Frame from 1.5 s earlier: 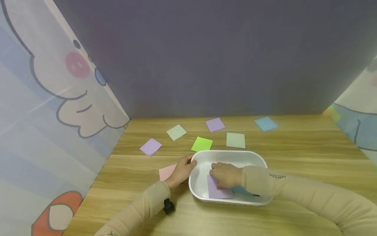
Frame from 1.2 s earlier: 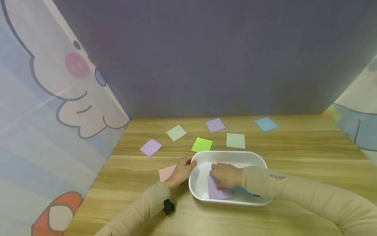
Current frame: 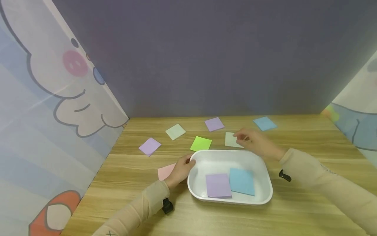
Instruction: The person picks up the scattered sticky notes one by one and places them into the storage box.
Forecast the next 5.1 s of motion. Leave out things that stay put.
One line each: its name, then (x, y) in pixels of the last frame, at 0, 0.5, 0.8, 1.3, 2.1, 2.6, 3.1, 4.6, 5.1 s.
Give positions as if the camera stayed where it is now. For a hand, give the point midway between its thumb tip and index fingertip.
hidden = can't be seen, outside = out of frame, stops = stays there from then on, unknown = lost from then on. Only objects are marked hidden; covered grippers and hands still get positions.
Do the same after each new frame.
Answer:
right hand: (237, 141) (241, 133) (237, 137) (235, 142) (237, 142) stops

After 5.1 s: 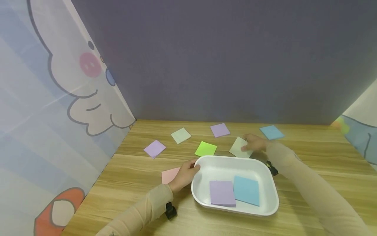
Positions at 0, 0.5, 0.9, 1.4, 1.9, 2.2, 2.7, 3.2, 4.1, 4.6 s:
pale green sticky note pad: (241, 148) (244, 144) (248, 141) (248, 141) (247, 141) (247, 140) (250, 139) (250, 140) (253, 143) (252, 147)
right hand: (244, 149) (247, 142) (252, 140) (252, 138) (251, 138) (250, 138) (253, 135) (253, 135) (254, 138) (253, 143)

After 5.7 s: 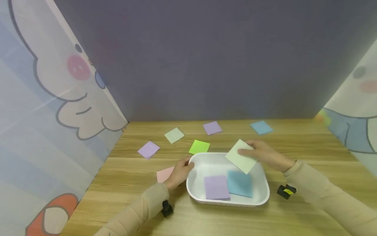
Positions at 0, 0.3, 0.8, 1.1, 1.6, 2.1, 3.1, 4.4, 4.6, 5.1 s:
pale green sticky note pad: (242, 157) (243, 160) (242, 166) (242, 172) (244, 182) (245, 188) (243, 191) stops
right hand: (242, 154) (243, 157) (240, 162) (239, 168) (242, 180) (242, 187) (237, 193) (237, 189) (236, 186) (245, 145)

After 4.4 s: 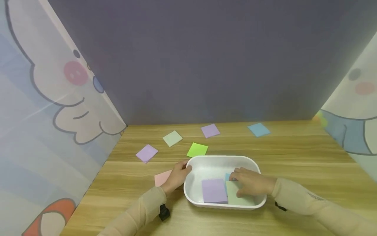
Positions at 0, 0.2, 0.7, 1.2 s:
right hand: (234, 192) (233, 189) (242, 147) (259, 131)

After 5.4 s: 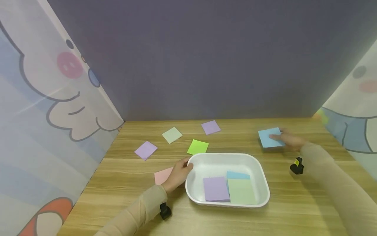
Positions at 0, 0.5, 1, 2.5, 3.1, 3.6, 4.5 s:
light blue sticky note pad: (271, 138) (274, 134) (273, 132) (270, 133) (266, 129) stops
right hand: (279, 132) (286, 128) (283, 127) (272, 128) (267, 123) stops

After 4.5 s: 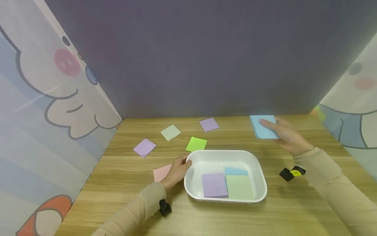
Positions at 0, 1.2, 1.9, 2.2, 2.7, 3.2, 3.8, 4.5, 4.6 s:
light blue sticky note pad: (264, 127) (248, 139) (240, 147) (233, 154) (227, 160) (223, 164) (215, 171) (207, 173) (207, 173)
right hand: (264, 121) (246, 135) (237, 145) (231, 152) (223, 159) (220, 163) (211, 170) (205, 172) (205, 171)

